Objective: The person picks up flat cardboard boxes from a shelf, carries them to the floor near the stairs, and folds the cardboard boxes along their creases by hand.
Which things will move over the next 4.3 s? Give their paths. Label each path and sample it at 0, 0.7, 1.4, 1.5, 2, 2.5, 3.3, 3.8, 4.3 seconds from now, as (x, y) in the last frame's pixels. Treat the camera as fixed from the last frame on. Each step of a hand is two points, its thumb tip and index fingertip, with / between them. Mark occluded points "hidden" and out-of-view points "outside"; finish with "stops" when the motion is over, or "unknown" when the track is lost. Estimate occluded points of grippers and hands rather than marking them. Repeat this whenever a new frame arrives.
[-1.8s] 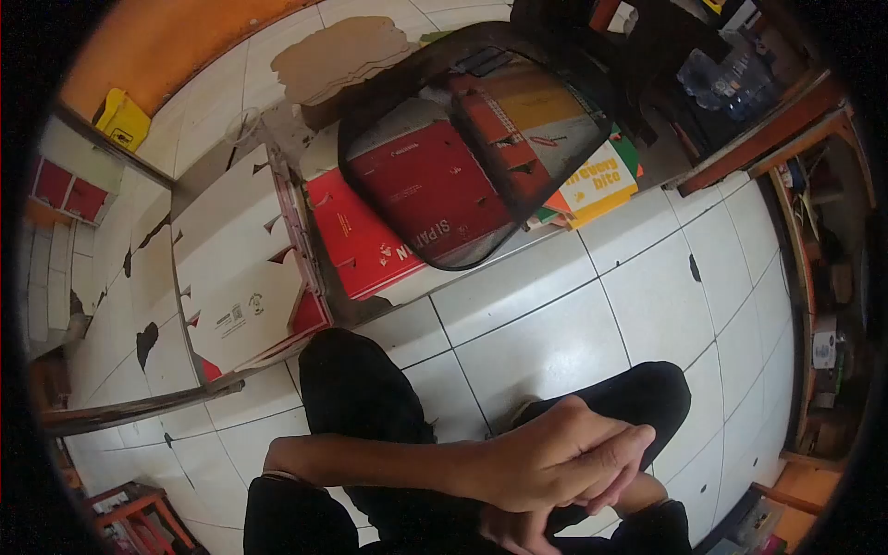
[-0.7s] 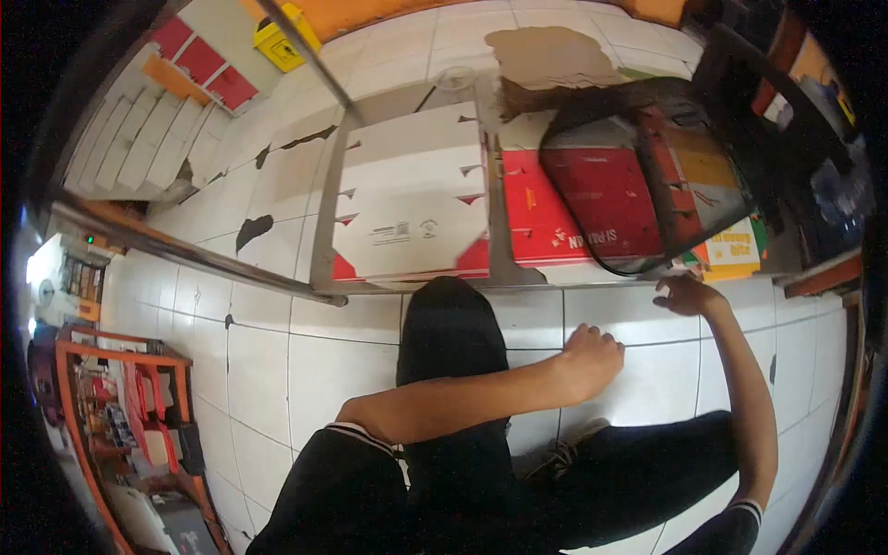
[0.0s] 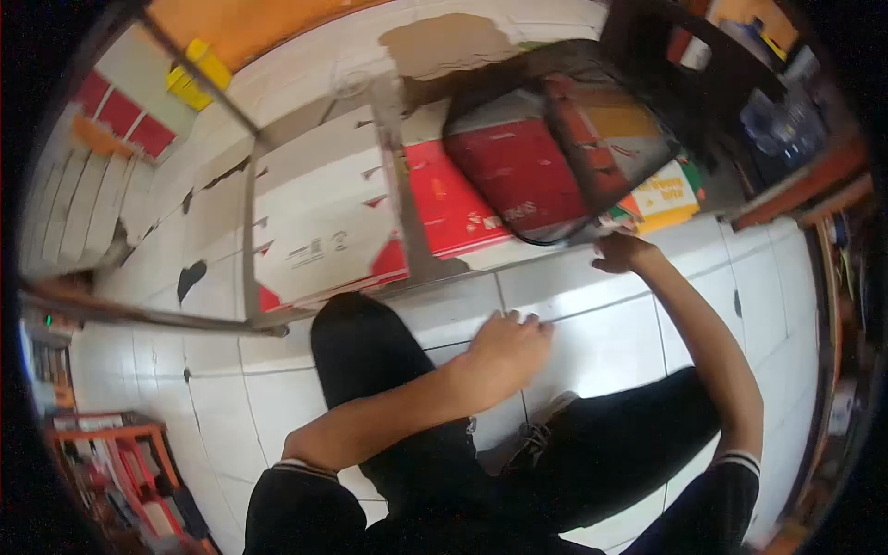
black mesh food cover: (552, 139) (565, 128) (563, 129) (566, 127) (577, 106) (577, 103) (567, 72) (571, 80) (571, 120)
stack of flat red and white cardboard boxes: (488, 183) (488, 183) (488, 183) (488, 183) (501, 197) (504, 197) (529, 162) (675, 274) (715, 367)
left hand: (525, 357)/(529, 330) (588, 236)/(603, 181) (550, 247)/(611, 204) (559, 238)/(621, 196) (575, 211)/(628, 177) (582, 200)/(634, 164) (610, 138)/(641, 107) (614, 159)/(635, 129) (591, 243)/(625, 221)
right hand: (590, 264)/(599, 251) (598, 265)/(585, 250) (598, 252)/(588, 238) (598, 254)/(582, 237) (571, 203)/(573, 193) (573, 190)/(574, 177) (589, 155)/(581, 151) (752, 275)/(734, 258) (778, 388)/(765, 359)

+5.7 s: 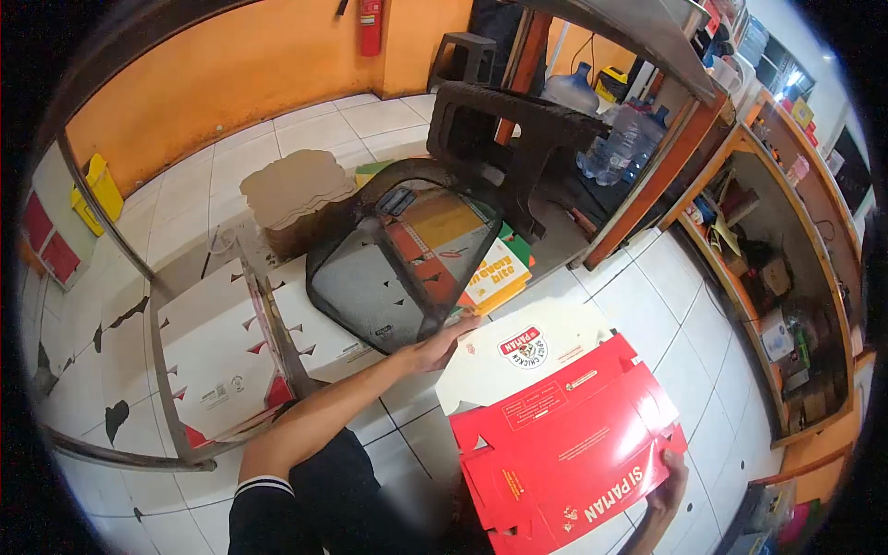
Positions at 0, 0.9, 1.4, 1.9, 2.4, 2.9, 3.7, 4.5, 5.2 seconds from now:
stack of flat red and white cardboard boxes: (562, 423) (601, 396) (610, 480) (527, 379) (472, 347) hidden hidden hidden hidden
left hand: (477, 319)/(490, 324) (506, 382)/(506, 337) (491, 436)/(477, 415) (481, 422)/(464, 379) (455, 441)/(421, 392) unknown
right hand: (668, 453)/(664, 421) (700, 443)/(703, 427) (731, 479)/(724, 455) (521, 388)/(525, 368) (288, 485)/(306, 465) unknown

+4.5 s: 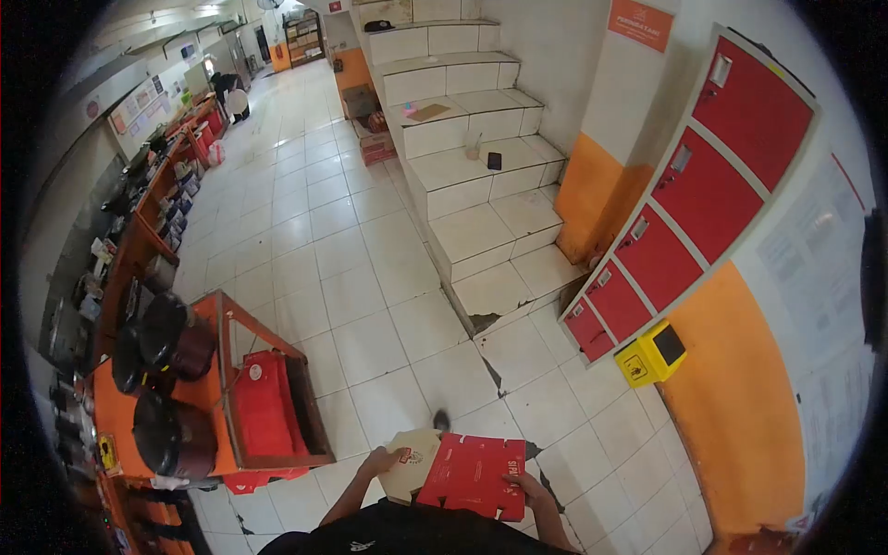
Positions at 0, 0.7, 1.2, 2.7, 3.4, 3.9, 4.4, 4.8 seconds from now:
stack of flat red and white cardboard boxes: (455, 472) (540, 245) (550, 180) (551, 191) (513, 215) (516, 220) (514, 204) (508, 216)
left hand: (407, 450)/(391, 464) (495, 252)/(493, 268) (489, 230)/(486, 232) (510, 214)/(515, 207) (516, 201)/(517, 205) (520, 203)/(520, 207) (512, 190)/(512, 192) (505, 204)/(501, 207)
right hand: (505, 474)/(502, 469) (558, 221)/(572, 219) (553, 182)/(561, 184) (532, 196)/(543, 196) (493, 216)/(498, 209) (513, 234)/(519, 243) (510, 216)/(520, 225) (505, 222)/(514, 231)

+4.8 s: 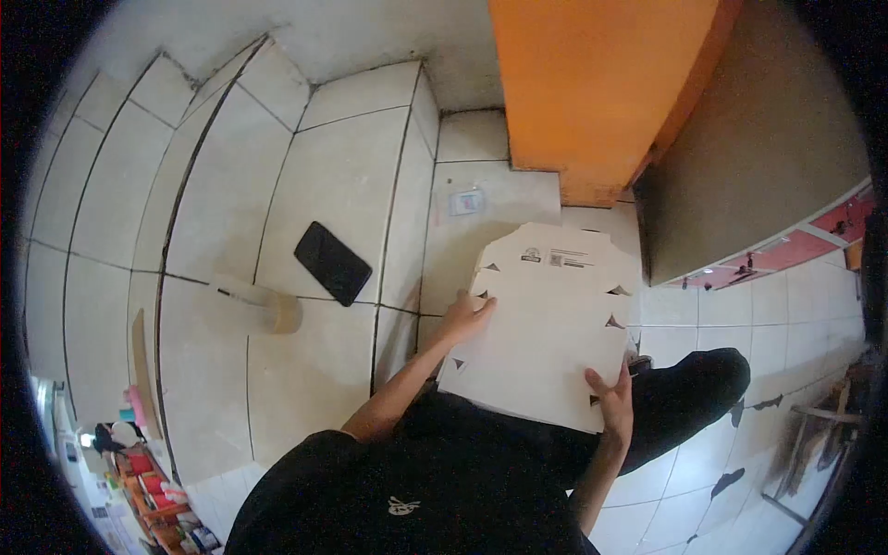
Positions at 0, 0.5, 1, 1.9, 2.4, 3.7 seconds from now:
stack of flat red and white cardboard boxes: (544, 326) (543, 301) (501, 317) (540, 322) (535, 316) (479, 235)
clear plastic cup with straw: (264, 311) (264, 311) (264, 311) (264, 199) (277, 175) (277, 175)
left hand: (496, 299)/(483, 301) (482, 255)/(467, 263) (368, 336)/(368, 326) (286, 201)/(265, 197) (289, 203)/(265, 206) (455, 325)/(443, 310)
right hand: (588, 373)/(608, 349) (590, 342)/(610, 320) (603, 405)/(635, 352) (581, 381)/(613, 351) (575, 377)/(611, 355) (537, 258)/(557, 248)

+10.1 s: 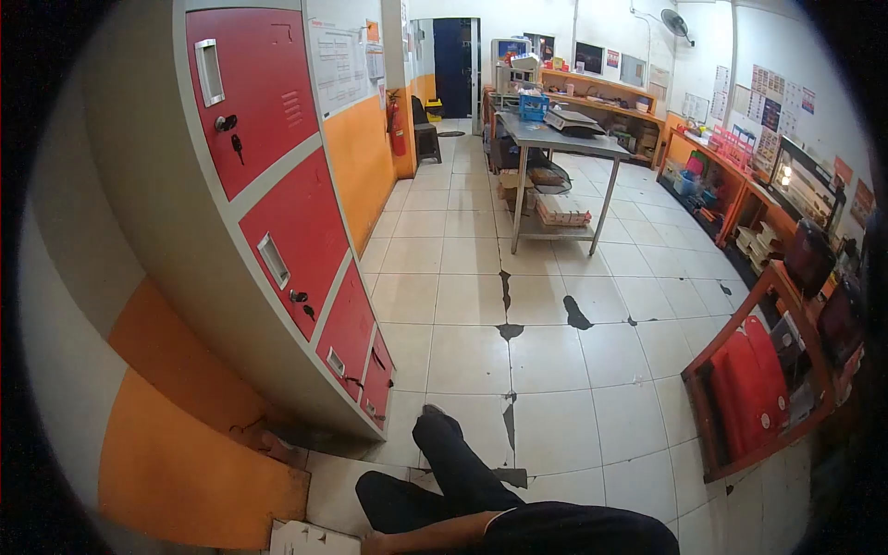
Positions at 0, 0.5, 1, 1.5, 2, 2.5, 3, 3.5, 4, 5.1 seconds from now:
stack of flat red and white cardboard boxes: (314, 540) outside outside outside outside stops

